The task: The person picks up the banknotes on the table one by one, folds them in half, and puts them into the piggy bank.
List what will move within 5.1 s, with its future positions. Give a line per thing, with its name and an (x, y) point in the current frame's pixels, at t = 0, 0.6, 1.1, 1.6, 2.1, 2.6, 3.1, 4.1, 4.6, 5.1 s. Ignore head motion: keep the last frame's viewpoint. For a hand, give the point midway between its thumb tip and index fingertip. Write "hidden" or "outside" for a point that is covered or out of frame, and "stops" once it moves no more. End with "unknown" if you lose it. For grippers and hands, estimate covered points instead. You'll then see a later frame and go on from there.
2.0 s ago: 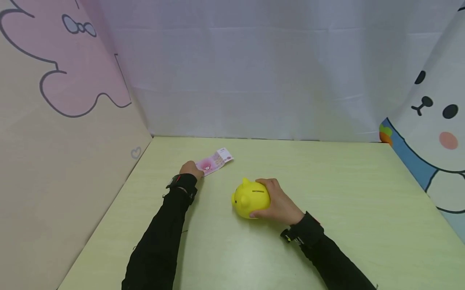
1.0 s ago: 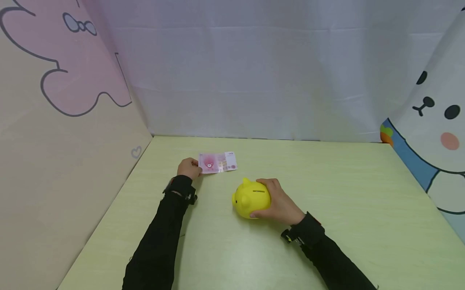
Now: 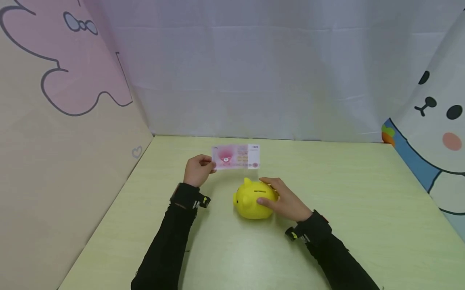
pink banknote: (236, 157) (256, 163) (267, 165) (268, 165) (268, 161) (266, 158) (265, 164) (263, 165) stops
left hand: (214, 162) (231, 167) (239, 169) (240, 169) (241, 169) (243, 172) (250, 175) (264, 181) stops
right hand: (258, 189) (278, 170) (286, 171) (288, 169) (285, 166) (280, 164) (273, 169) (266, 172) stops

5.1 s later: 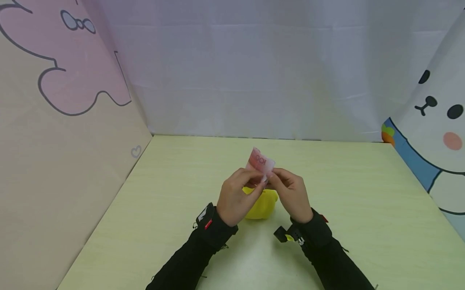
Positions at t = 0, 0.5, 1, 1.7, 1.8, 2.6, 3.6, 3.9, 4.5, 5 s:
pink banknote: (260, 165) (261, 166) (263, 169) (260, 174) (260, 174) (256, 174) (261, 173) (264, 173) (265, 175) (262, 178)
left hand: (264, 181) (265, 183) (252, 167) (255, 172) (255, 173) (252, 171) (246, 167) (252, 171) (257, 173) (260, 176)

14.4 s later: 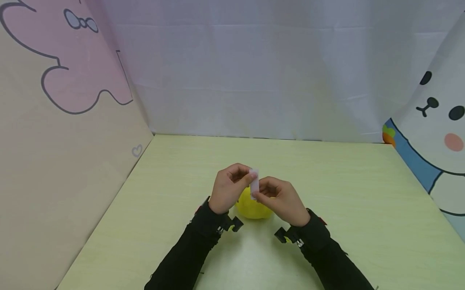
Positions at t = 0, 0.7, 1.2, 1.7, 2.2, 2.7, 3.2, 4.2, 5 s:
pink banknote: (254, 183) (259, 183) (268, 179) (268, 179) (265, 182) (264, 183) stops
left hand: (255, 175) (259, 178) (253, 174) (253, 181) (253, 190) stops
right hand: (252, 193) (255, 192) (262, 186) (263, 184) (261, 187) (260, 188) (259, 189) (260, 191) (260, 184)

